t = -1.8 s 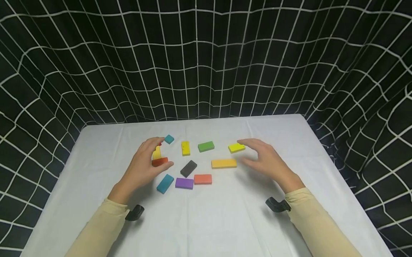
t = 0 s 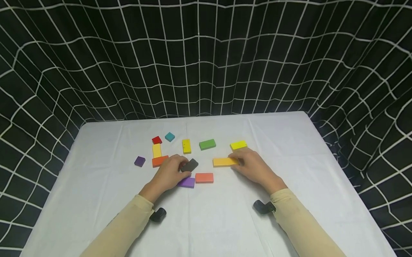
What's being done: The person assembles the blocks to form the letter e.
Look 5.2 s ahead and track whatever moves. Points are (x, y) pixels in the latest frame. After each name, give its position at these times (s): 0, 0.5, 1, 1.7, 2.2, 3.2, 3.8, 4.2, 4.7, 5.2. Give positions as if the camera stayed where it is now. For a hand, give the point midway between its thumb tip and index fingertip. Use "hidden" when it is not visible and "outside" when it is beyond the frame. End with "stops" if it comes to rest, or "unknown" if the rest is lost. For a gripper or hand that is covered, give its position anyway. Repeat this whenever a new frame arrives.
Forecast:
long yellow-orange block: (225, 162) (225, 162) (225, 161) (224, 161) (218, 159) (211, 161) stops
right hand: (237, 159) (236, 159) (236, 159) (235, 158) (230, 156) (223, 158) stops

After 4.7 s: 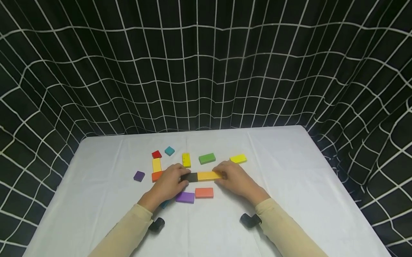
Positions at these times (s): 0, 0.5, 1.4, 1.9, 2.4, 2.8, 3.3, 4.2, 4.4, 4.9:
left hand: (200, 172) (216, 179) (219, 182) stops
right hand: (222, 171) (223, 171) (222, 171) (223, 170) (238, 153) (243, 153) (245, 155) (244, 157) (243, 157) (238, 158)

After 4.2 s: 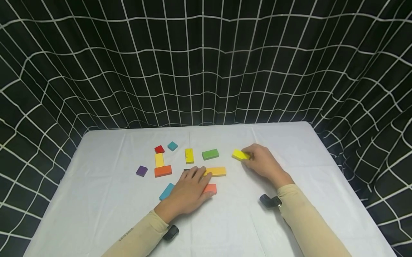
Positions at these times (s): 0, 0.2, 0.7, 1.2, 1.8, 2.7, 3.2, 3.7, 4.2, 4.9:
bright yellow block: (241, 155) (239, 155) (234, 156) (232, 158) (230, 159) (227, 159) stops
right hand: (248, 153) (247, 154) (242, 155) (239, 157) (238, 156) (234, 156) stops

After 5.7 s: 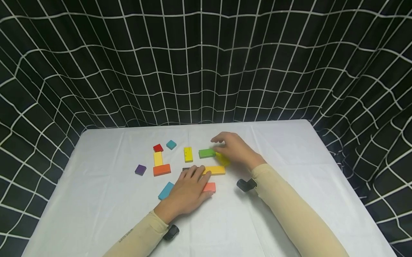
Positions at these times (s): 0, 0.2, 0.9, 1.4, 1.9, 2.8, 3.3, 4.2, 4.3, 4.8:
right hand: (221, 144) (220, 146) (218, 147) (218, 146) (220, 146) (220, 146) (220, 146) (220, 152) (217, 156) (210, 170)

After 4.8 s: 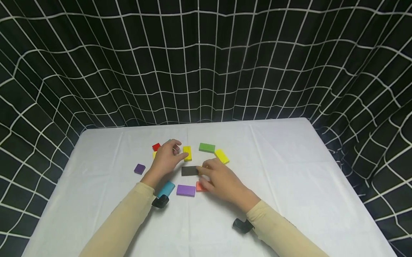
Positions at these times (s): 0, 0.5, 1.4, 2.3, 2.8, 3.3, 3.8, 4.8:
left hand: (195, 147) (198, 148) (200, 152) (201, 146) (203, 146) (203, 146) (203, 146) (175, 137)

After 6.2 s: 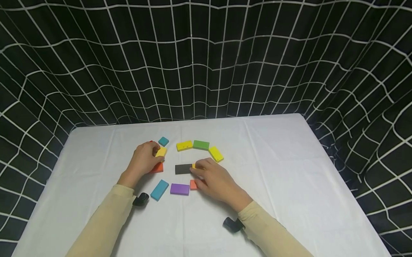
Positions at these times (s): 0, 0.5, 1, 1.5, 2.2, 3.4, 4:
pale yellow block: (160, 153) (167, 153) stops
left hand: (174, 151) (180, 149) (182, 149) (183, 149) (182, 149) (169, 163) (171, 166)

